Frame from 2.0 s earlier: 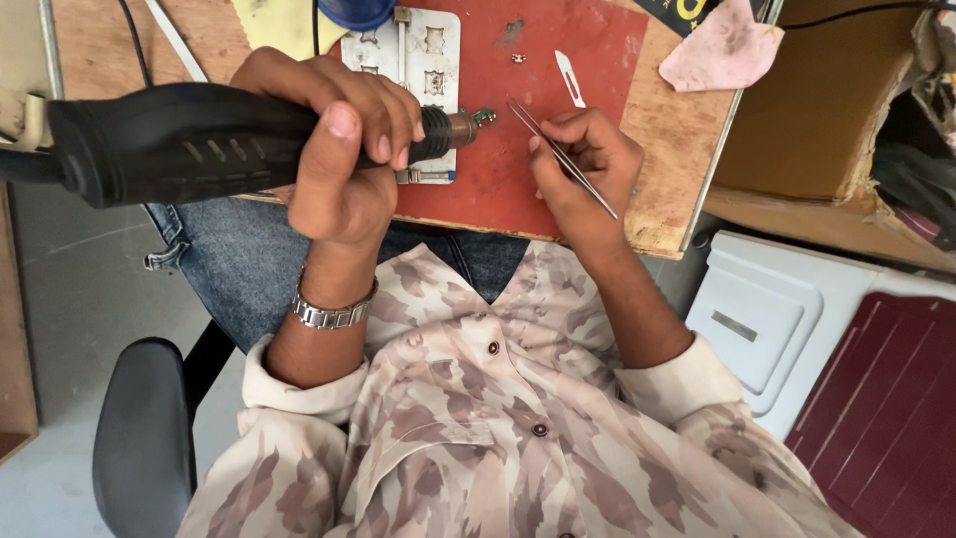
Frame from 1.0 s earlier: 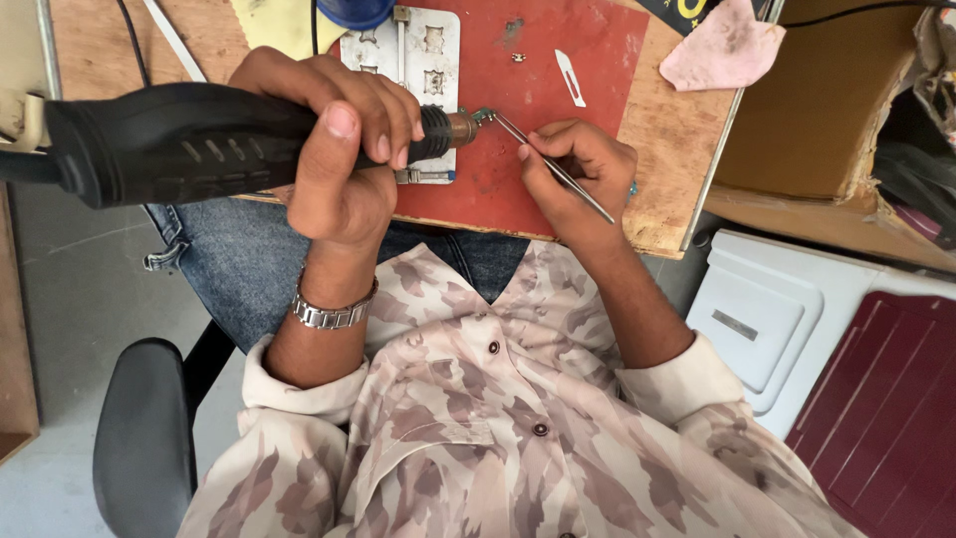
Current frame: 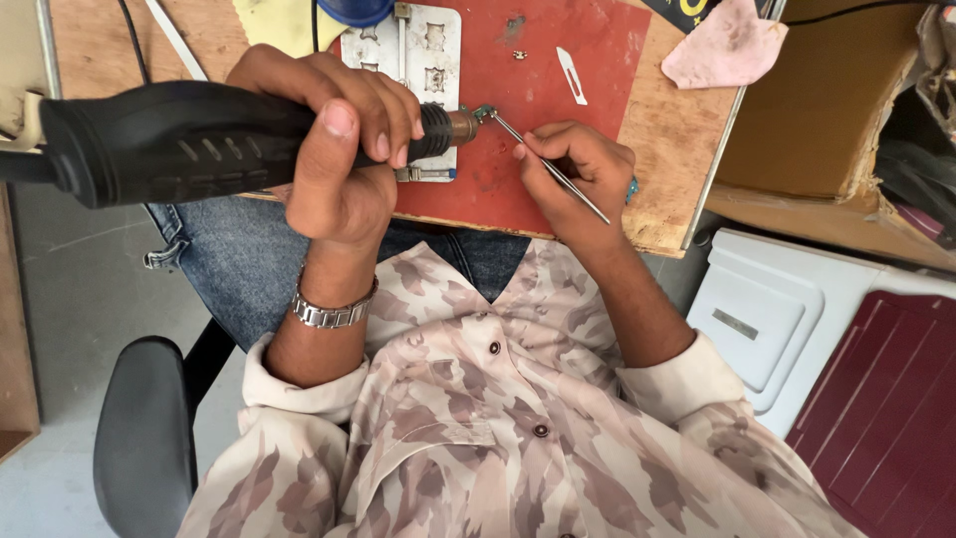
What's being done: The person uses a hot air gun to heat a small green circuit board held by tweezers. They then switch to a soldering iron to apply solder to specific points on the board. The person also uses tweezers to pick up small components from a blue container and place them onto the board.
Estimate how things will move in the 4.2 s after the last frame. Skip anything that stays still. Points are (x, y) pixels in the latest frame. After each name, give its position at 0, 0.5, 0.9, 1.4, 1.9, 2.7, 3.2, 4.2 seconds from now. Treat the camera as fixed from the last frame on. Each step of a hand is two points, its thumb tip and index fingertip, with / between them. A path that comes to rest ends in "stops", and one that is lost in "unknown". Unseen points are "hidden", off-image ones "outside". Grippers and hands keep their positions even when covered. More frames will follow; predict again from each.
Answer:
black hot air gun: (251, 139) (250, 139) (251, 136) (260, 135) (253, 141) (199, 110) (292, 256) hidden
steel tweezers: (551, 169) (544, 172) (542, 174) (541, 175) (541, 175) (659, 128) (709, 127) (709, 127)
left hand: (338, 113)/(329, 108) (332, 112)/(328, 108) (338, 110)/(329, 106) (344, 107)/(335, 107) (338, 113)/(329, 108) (172, 148)/(182, 123) (332, 419)/(102, 181) unknown
right hand: (524, 147)/(534, 153) (517, 153)/(527, 154) (517, 153)/(529, 160) (516, 154)/(525, 158) (516, 158)/(526, 159) (634, 103)/(642, 101) (573, 222)/(573, 180) (677, 348)/(755, 207)

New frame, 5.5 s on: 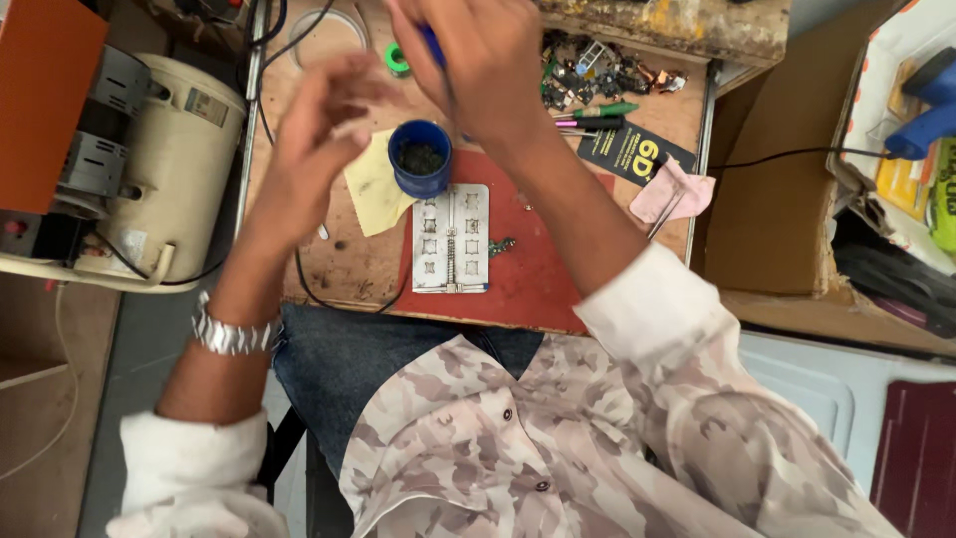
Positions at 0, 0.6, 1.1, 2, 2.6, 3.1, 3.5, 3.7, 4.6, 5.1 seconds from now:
blue soldering iron: hidden (570, 268) (558, 249) (553, 261) stops
left hand: (365, 132)/(373, 71) (454, 347)/(429, 345) (450, 281)/(443, 251) (443, 284)/(436, 271) (445, 284)/(446, 265) stops

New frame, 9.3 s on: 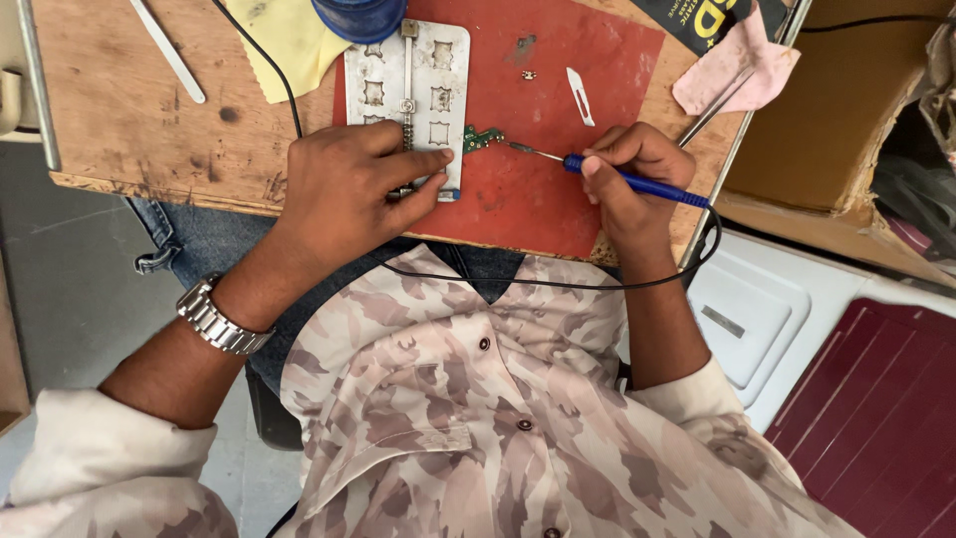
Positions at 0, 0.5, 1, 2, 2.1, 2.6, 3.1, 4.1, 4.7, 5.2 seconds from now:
right hand: (592, 155)/(605, 170) (589, 152)/(602, 166) (586, 148)/(600, 163) (591, 152)/(606, 167) (589, 152)/(605, 167) (591, 151)/(609, 167) (592, 149)/(608, 167) (592, 151)/(607, 167) (591, 150)/(608, 164) (568, 140)/(578, 145)

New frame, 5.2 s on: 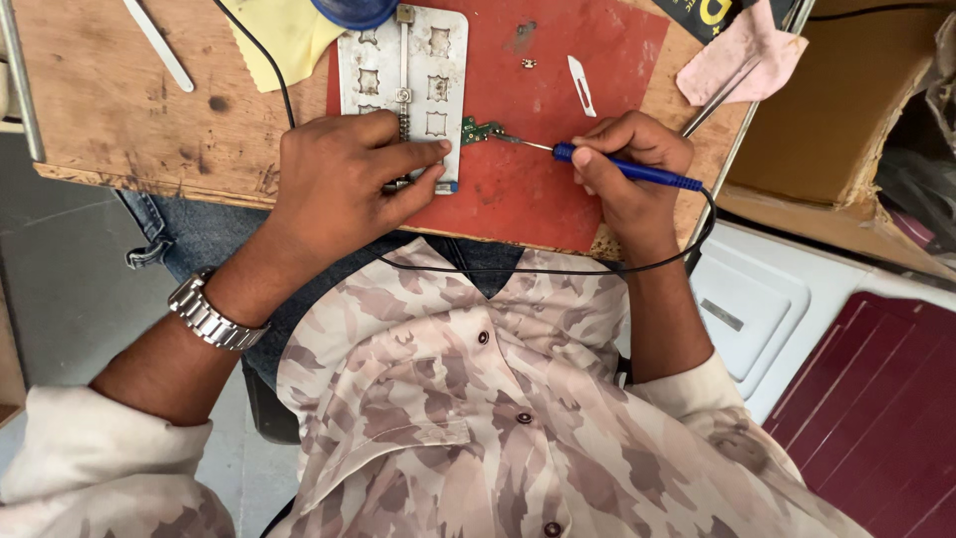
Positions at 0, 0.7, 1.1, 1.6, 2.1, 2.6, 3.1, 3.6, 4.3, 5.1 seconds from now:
right hand: (571, 131)/(581, 137) (582, 151)/(592, 160) (574, 143)/(586, 153) (570, 133)/(583, 144) (584, 151)/(593, 159) stops

